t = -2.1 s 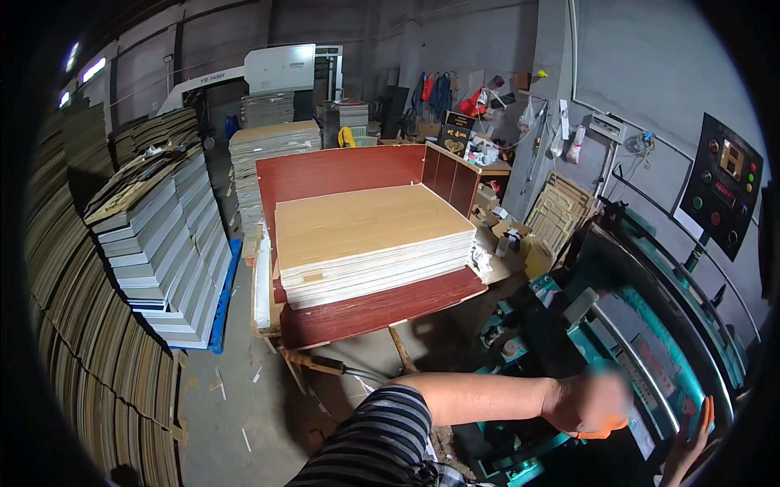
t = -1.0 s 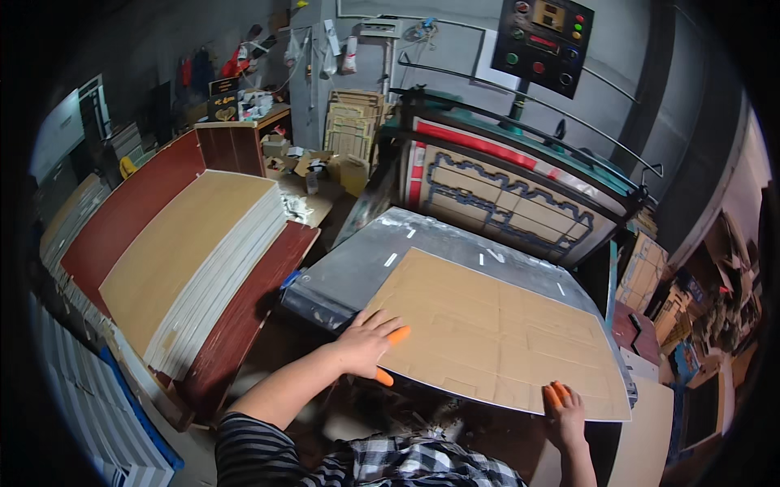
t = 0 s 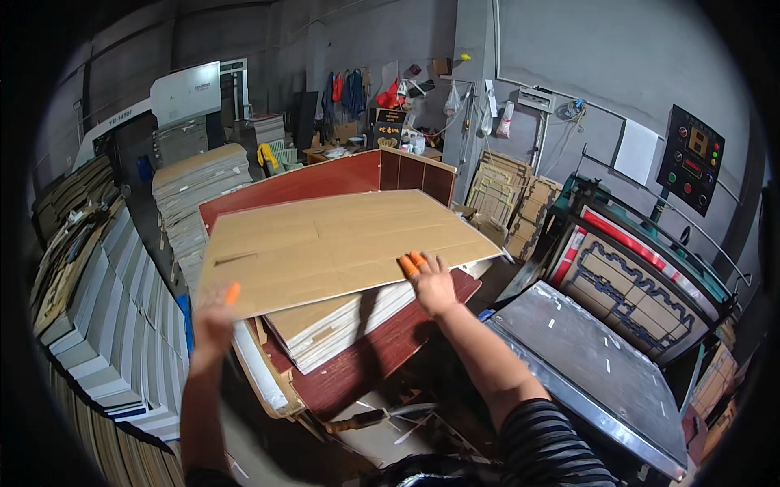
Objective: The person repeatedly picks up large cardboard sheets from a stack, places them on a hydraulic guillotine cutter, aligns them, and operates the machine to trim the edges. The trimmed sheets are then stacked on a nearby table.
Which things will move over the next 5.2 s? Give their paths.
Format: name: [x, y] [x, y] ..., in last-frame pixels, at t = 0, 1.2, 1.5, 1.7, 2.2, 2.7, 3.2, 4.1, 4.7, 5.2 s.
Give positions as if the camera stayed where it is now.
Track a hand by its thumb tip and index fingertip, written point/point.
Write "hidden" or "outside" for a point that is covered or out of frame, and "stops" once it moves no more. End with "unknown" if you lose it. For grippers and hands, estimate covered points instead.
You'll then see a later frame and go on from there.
large brown cardboard sheet: [341, 246] [383, 252] stops
large brown cardboard sheet: hidden hidden hidden hidden hidden [636, 369] [628, 358] [641, 355] [642, 352] [638, 343]
left hand: [228, 305]/[230, 290] [594, 356]/[603, 341] [612, 368]/[620, 355] [612, 361]/[620, 348] [626, 348]/[638, 328] [568, 372]/[569, 348] [560, 360]/[550, 340] [579, 387]/[575, 365] stops

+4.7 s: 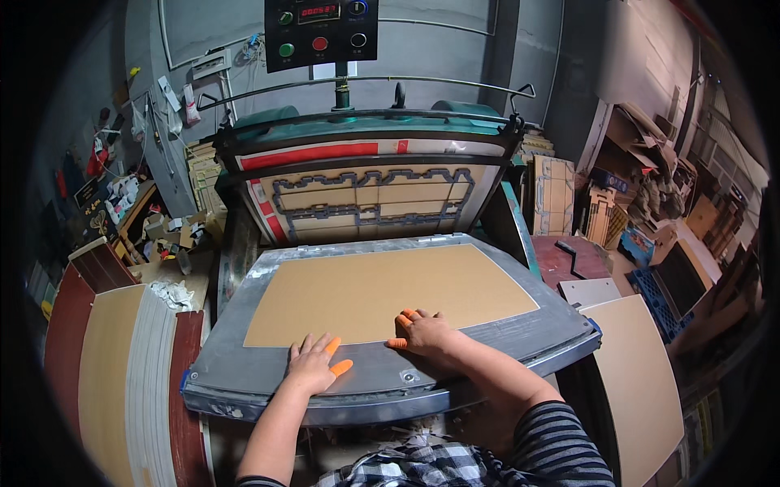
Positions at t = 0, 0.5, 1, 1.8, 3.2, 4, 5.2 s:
large brown cardboard sheet: [384, 292] [369, 289] [354, 296] hidden [376, 293] [406, 372] [99, 398]
left hand: [350, 365]/[333, 340] [354, 366]/[337, 341] [359, 367]/[340, 344] [443, 257]/[445, 248] outside [300, 409]/[316, 387] [133, 455]/[131, 451]
right hand: [386, 343]/[400, 316] [372, 108]/[378, 63] [370, 70]/[366, 36] [557, 334]/[567, 317] [442, 281]/[448, 256] [545, 392]/[534, 377] [230, 470]/[213, 457]

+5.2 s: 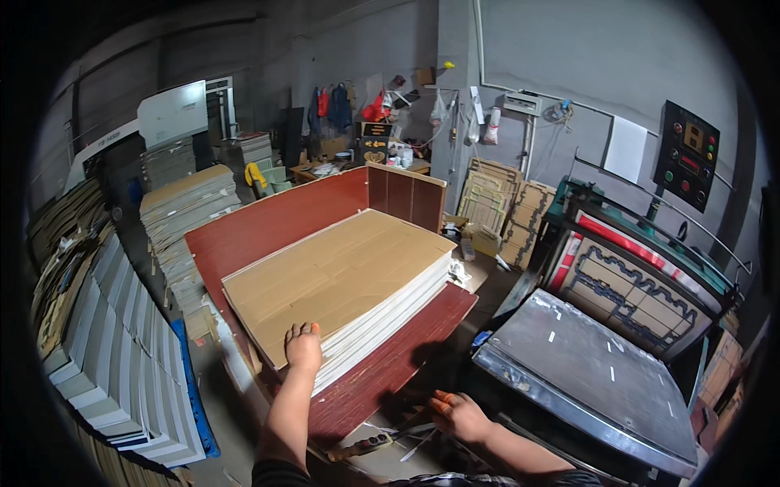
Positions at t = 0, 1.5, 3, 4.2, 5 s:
large brown cardboard sheet: [335, 274] [358, 272] stops
large brown cardboard sheet: hidden [725, 377] [621, 368] [613, 368] hidden
left hand: [314, 334]/[312, 329] [673, 371]/[694, 344] [580, 386]/[578, 368] [595, 413]/[593, 394] [657, 282]/[658, 267]

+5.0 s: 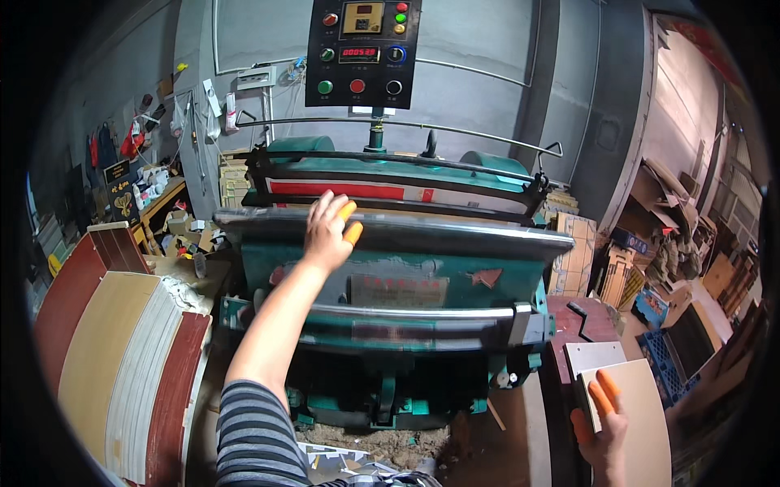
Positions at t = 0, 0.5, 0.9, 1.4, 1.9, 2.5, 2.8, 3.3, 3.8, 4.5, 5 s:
large brown cardboard sheet: hidden hidden hidden [390, 326] [364, 404] [152, 325] hidden [83, 367] [101, 355] stops
large brown cardboard sheet: [634, 426] [634, 426] [634, 426] [634, 426] [634, 426] [634, 426] [634, 426] [634, 426] [634, 426] [645, 440] [668, 423]
left hand: [359, 230]/[353, 211] [387, 381]/[387, 366] [363, 343]/[348, 309] [337, 332]/[320, 301] [285, 473]/[290, 448] [74, 330]/[84, 321] unknown
right hand: [575, 413]/[591, 387] [491, 396]/[500, 374] [499, 404]/[507, 385] [512, 445]/[522, 429] [442, 472]/[459, 429] [321, 402]/[292, 374] [107, 347]/[93, 332] [216, 486]/[204, 472] [566, 454]/[580, 446] [591, 473]/[619, 461] [665, 427]/[661, 434]

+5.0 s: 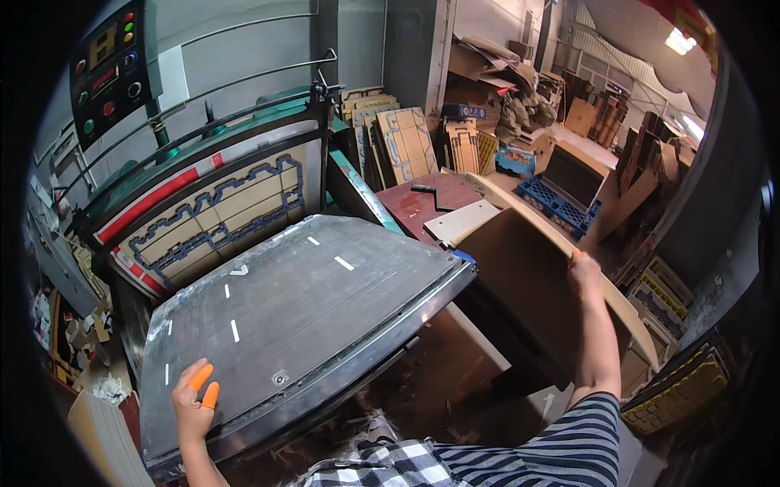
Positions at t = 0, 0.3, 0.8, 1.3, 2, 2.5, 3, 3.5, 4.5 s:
large brown cardboard sheet: [567, 250] [353, 191] [212, 339] [211, 327] [230, 306] [220, 314] [225, 295] hidden hidden
left hand: [216, 387]/[208, 371] [174, 387]/[153, 368] [222, 395]/[205, 378] [210, 388]/[193, 375] [252, 383]/[231, 364] [254, 378]/[235, 362] [234, 344]/[221, 329] [207, 281]/[195, 264] [223, 297]/[201, 277]
right hand: [573, 255]/[574, 262] [484, 240]/[479, 226] [288, 363]/[289, 338] [267, 362]/[270, 329] [245, 327]/[248, 295] [165, 108]/[157, 88] [181, 187]/[153, 149] [412, 287]/[409, 257] [369, 266]/[364, 244]

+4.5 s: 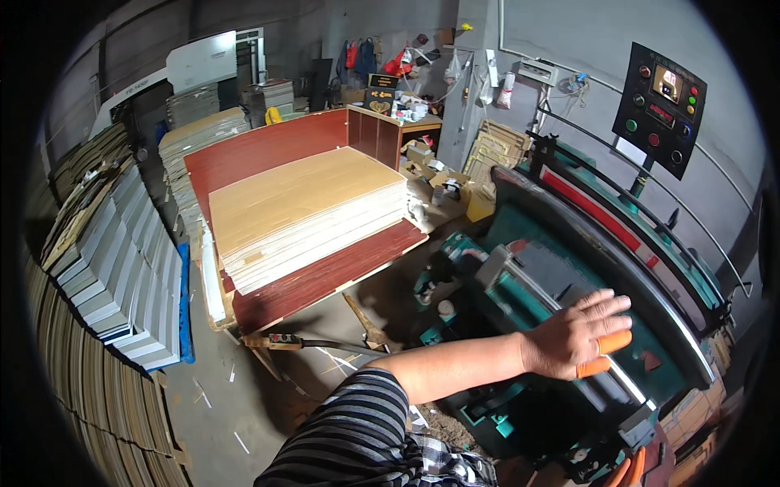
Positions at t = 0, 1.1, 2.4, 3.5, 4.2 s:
large brown cardboard sheet: hidden [494, 362] [295, 195] stops
large brown cardboard sheet: outside outside outside hidden [539, 353]
left hand: [602, 365]/[612, 340] [409, 334]/[424, 330] [254, 251]/[256, 234] [517, 337]/[540, 321] [472, 349]/[481, 324]
right hand: [628, 461]/[644, 450] [516, 444]/[523, 431] [401, 445]/[405, 438] unknown

